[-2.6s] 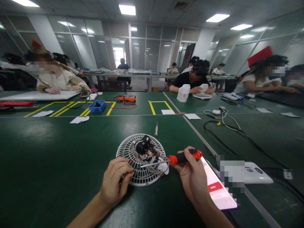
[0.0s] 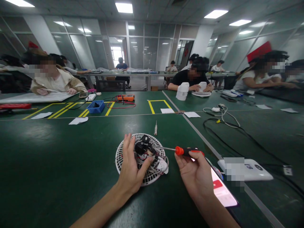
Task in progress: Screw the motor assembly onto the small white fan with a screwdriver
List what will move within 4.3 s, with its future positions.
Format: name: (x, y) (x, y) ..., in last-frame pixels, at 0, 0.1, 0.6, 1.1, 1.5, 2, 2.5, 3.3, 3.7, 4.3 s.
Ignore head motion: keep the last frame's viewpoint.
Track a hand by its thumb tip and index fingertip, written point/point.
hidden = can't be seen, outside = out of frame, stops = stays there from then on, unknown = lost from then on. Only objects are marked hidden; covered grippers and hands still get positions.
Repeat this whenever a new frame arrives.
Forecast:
white fan grille with motor assembly: (141, 158) (141, 158) (130, 165) (127, 166) stops
red and black screwdriver: (180, 151) (180, 151) (177, 153) (176, 154) stops
left hand: (148, 157)/(134, 136) (147, 155)/(138, 137) (131, 158)/(122, 145) (131, 157)/(119, 146) (132, 157)/(120, 146) (133, 157)/(120, 146) (134, 155)/(121, 145) (136, 154)/(122, 140) (136, 154)/(122, 140) (139, 152)/(124, 138)
right hand: (187, 150)/(193, 152) (187, 151)/(193, 152) (185, 153)/(190, 154) (184, 153)/(189, 154) (183, 153)/(189, 153) (182, 153)/(189, 152) (181, 151)/(187, 149) (181, 148)/(183, 148) (179, 147)/(182, 149) (181, 153)/(185, 147)

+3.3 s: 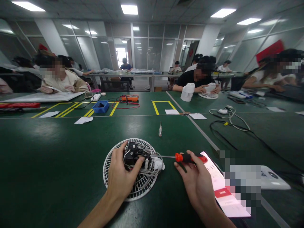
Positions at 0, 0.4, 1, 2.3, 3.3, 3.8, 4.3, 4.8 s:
right hand: (188, 152)/(189, 152) (186, 151)/(189, 152) (188, 157)/(192, 150) (192, 155)/(190, 149) (185, 150)/(187, 151) (181, 152)/(186, 150) (182, 152)/(189, 149) (184, 152)/(190, 153)

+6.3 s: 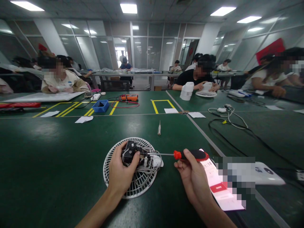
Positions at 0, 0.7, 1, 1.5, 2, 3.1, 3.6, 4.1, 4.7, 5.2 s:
right hand: (183, 148)/(186, 156) (181, 148)/(183, 151) (180, 150)/(181, 150) (179, 150)/(180, 151) (180, 149)/(183, 150) (176, 155)/(182, 149) (180, 152)/(185, 152) (182, 151)/(185, 151) (183, 152)/(187, 150) (184, 148)/(188, 150)

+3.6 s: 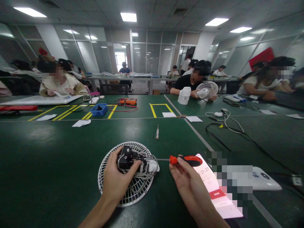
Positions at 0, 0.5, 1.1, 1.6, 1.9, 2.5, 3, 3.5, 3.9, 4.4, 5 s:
right hand: (177, 157)/(182, 158) (179, 156)/(182, 156) (181, 157)/(184, 155) (181, 154)/(185, 155) (181, 155)/(188, 150) (180, 154)/(186, 150) (180, 156)/(185, 150) (180, 155)/(186, 151) (181, 153)/(182, 151) (180, 153)/(182, 152) (179, 155)/(182, 154)

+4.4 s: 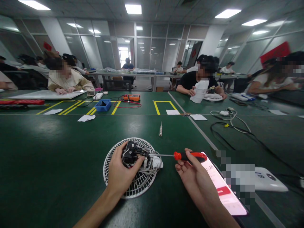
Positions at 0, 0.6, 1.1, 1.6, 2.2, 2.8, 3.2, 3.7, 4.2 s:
red and black screwdriver: (178, 156) (179, 159) (179, 160) (179, 159) (179, 158) (179, 156) (178, 156) (179, 159) (188, 172)
right hand: (185, 150)/(186, 149) (183, 152)/(186, 151) (184, 152)/(187, 151) (187, 149)/(189, 149) (185, 150)/(189, 150) (186, 156)/(191, 149) (186, 154)/(191, 149) (186, 150)/(188, 153) (194, 150)/(195, 155)

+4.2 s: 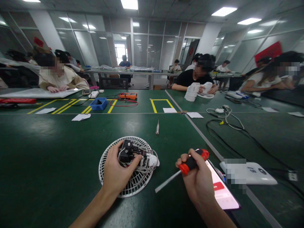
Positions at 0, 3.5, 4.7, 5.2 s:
white fan grille with motor assembly: (126, 165) (33, 171) (33, 171) (67, 163)
red and black screwdriver: (184, 169) (176, 157) (182, 166) (182, 166)
right hand: (190, 147)/(191, 153) (168, 164)/(164, 148) (154, 179)/(146, 170) (148, 179)/(148, 158)

